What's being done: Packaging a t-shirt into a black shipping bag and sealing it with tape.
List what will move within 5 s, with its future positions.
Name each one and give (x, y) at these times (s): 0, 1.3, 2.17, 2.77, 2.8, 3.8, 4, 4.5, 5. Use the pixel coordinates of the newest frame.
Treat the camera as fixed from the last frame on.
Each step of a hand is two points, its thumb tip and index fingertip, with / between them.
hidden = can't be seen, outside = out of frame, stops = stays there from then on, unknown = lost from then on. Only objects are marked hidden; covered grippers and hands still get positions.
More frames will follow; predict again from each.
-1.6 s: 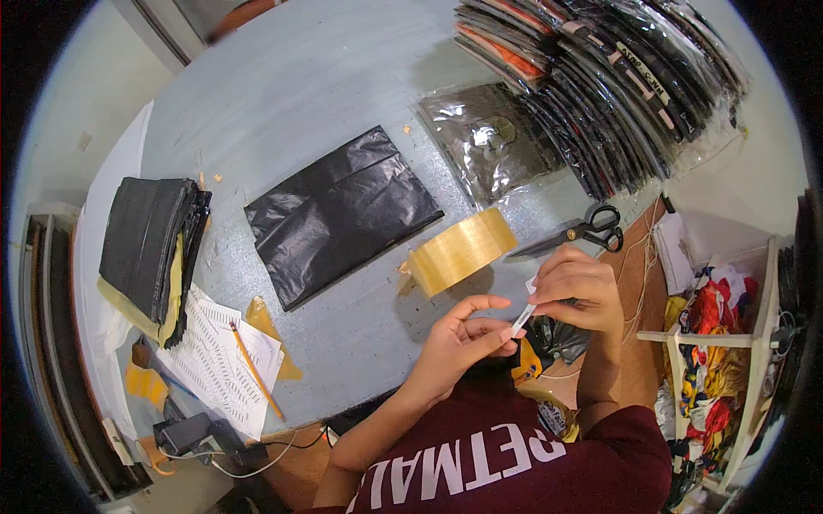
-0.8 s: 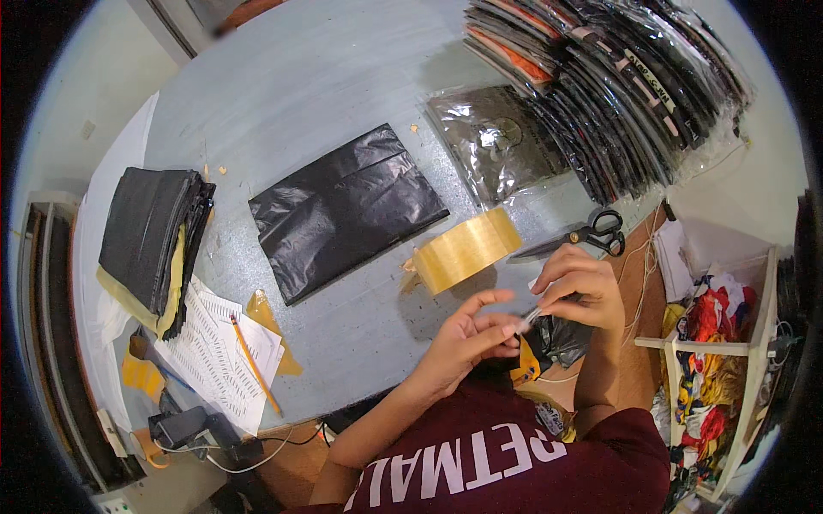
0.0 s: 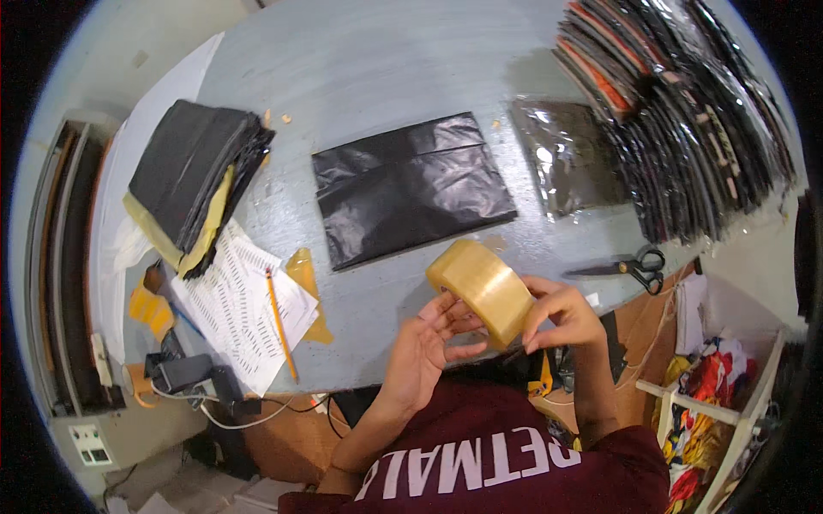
roll of clear yellowish packing tape: (481, 292) (411, 334) (407, 333) (419, 362) (421, 363) (433, 362) (429, 360) (411, 336) (409, 347)
small white paper label strip: hidden (418, 394) (396, 394) (443, 432) (444, 433) (451, 435) (451, 432) (487, 373) (450, 287)
left hand: (428, 308)/(468, 294) (394, 340)/(391, 326) (387, 333)/(381, 314) (365, 314)/(334, 289) (370, 315)/(342, 284) (402, 334)/(413, 285) (396, 337)/(410, 280) (395, 334)/(401, 270) (402, 345)/(419, 292)
right hand: (527, 359)/(527, 342) (431, 400)/(429, 387) (419, 399)/(417, 387) (461, 427)/(451, 421) (463, 428)/(453, 422) (471, 431)/(461, 427) (471, 426)/(459, 423) (489, 372)/(488, 363) (459, 288)/(461, 284)

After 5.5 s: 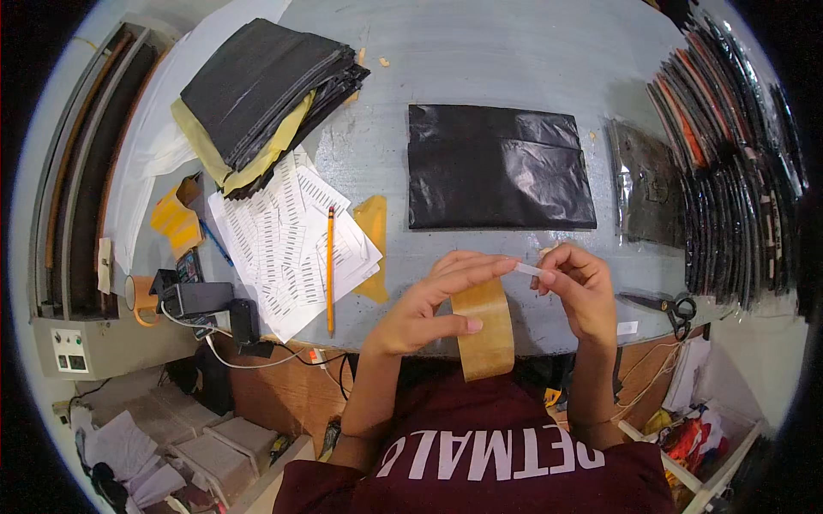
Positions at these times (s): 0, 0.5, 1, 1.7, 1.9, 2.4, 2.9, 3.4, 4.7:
small white paper label strip: (531, 270) (545, 258) (545, 302) (488, 340) (488, 340) (487, 340) (488, 337) stops
left hand: (482, 332)/(511, 267) (480, 329)/(499, 253) (477, 329)/(498, 265) (478, 329)/(497, 268) (479, 329)/(498, 270) (481, 329)/(498, 272) (481, 329)/(498, 272) (480, 329)/(497, 272) (477, 327)/(490, 268)
right hand: (539, 275)/(541, 273) (567, 260)/(557, 265) (569, 287)/(564, 298) (510, 338)/(520, 335) (509, 338)/(520, 334) (509, 337)/(521, 333) (509, 335)/(522, 332) (507, 332)/(523, 332) (468, 343)/(496, 311)

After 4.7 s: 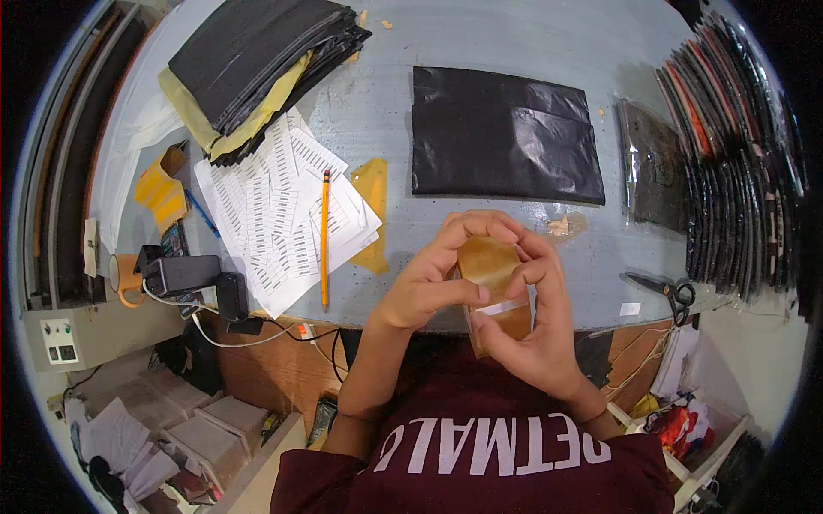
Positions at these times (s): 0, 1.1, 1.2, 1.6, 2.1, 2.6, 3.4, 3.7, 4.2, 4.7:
roll of clear yellowish packing tape: (495, 290) (520, 275) (519, 275) (513, 276) (504, 274) (541, 276) (600, 276) (576, 276) (526, 278) (526, 278)
small white paper label strip: (500, 306) (496, 262) (495, 261) (484, 266) (465, 264) (532, 280) (602, 265) (561, 271) (489, 280) (494, 297)
black-handled scissors: (665, 287) (665, 287) (665, 287) (665, 287) (665, 287) (665, 287) (650, 287) (641, 287) (590, 342) (561, 383)
left hand: (488, 301)/(504, 238) (479, 279)/(506, 264) (475, 278)/(505, 258) (469, 297)/(487, 249) (452, 265)/(444, 225) (527, 287)/(530, 236) (596, 277)/(610, 249) (554, 265)/(567, 233) (480, 278)/(471, 228) (484, 298)/(475, 251)
right hand: (478, 318)/(510, 284) (544, 312)/(531, 237) (544, 310)/(531, 232) (540, 311)/(522, 237) (535, 311)/(515, 242) (564, 294)/(576, 238) (675, 317)/(678, 299) (660, 332)/(665, 312) (639, 416)/(598, 381) (589, 464)/(582, 414)

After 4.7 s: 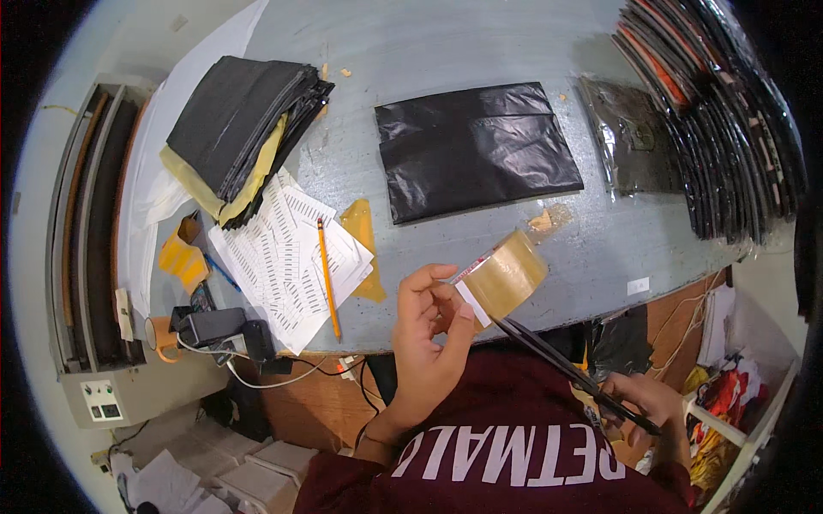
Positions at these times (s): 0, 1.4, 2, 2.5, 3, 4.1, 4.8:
roll of clear yellowish packing tape: (499, 280) (495, 277) (495, 277) (497, 278) (485, 291) stops
small white paper label strip: (472, 303) (472, 305) (474, 307) (469, 311) (429, 294) (452, 266) (423, 240)
black-handled scissors: (579, 377) (556, 363) (554, 364) (555, 361) (559, 358) (589, 290) (589, 290)
left hand: (464, 307)/(445, 265) (464, 310)/(442, 281) (463, 312)/(443, 284) (464, 313)/(445, 284) (417, 297)/(393, 255) (439, 273)/(401, 218) (424, 256)/(381, 204)
right hand: (618, 455)/(605, 404) (579, 456)/(583, 399) (575, 453)/(581, 399) (575, 442)/(583, 400) (600, 415)/(595, 359) (625, 262)/(622, 231) (459, 265)/(461, 267)

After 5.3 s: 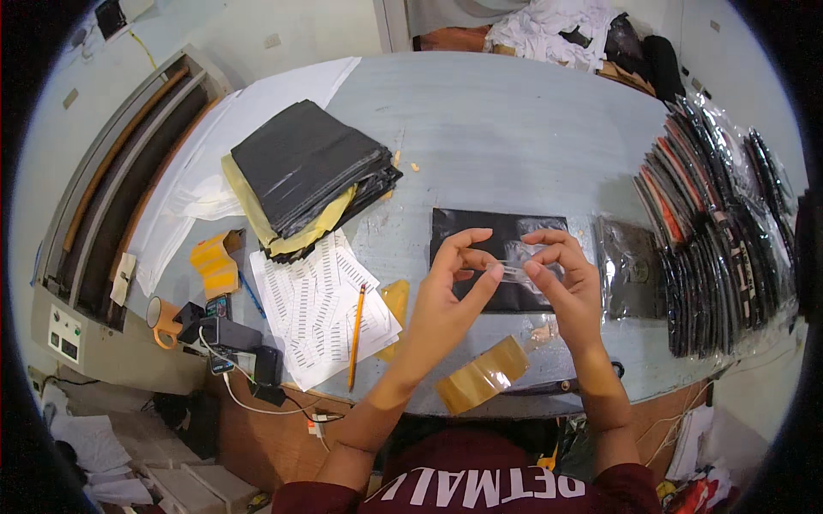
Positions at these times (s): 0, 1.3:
left hand: (498, 273)/(484, 233) (450, 250)/(443, 244)
right hand: (526, 270)/(530, 268) (559, 261)/(550, 211)

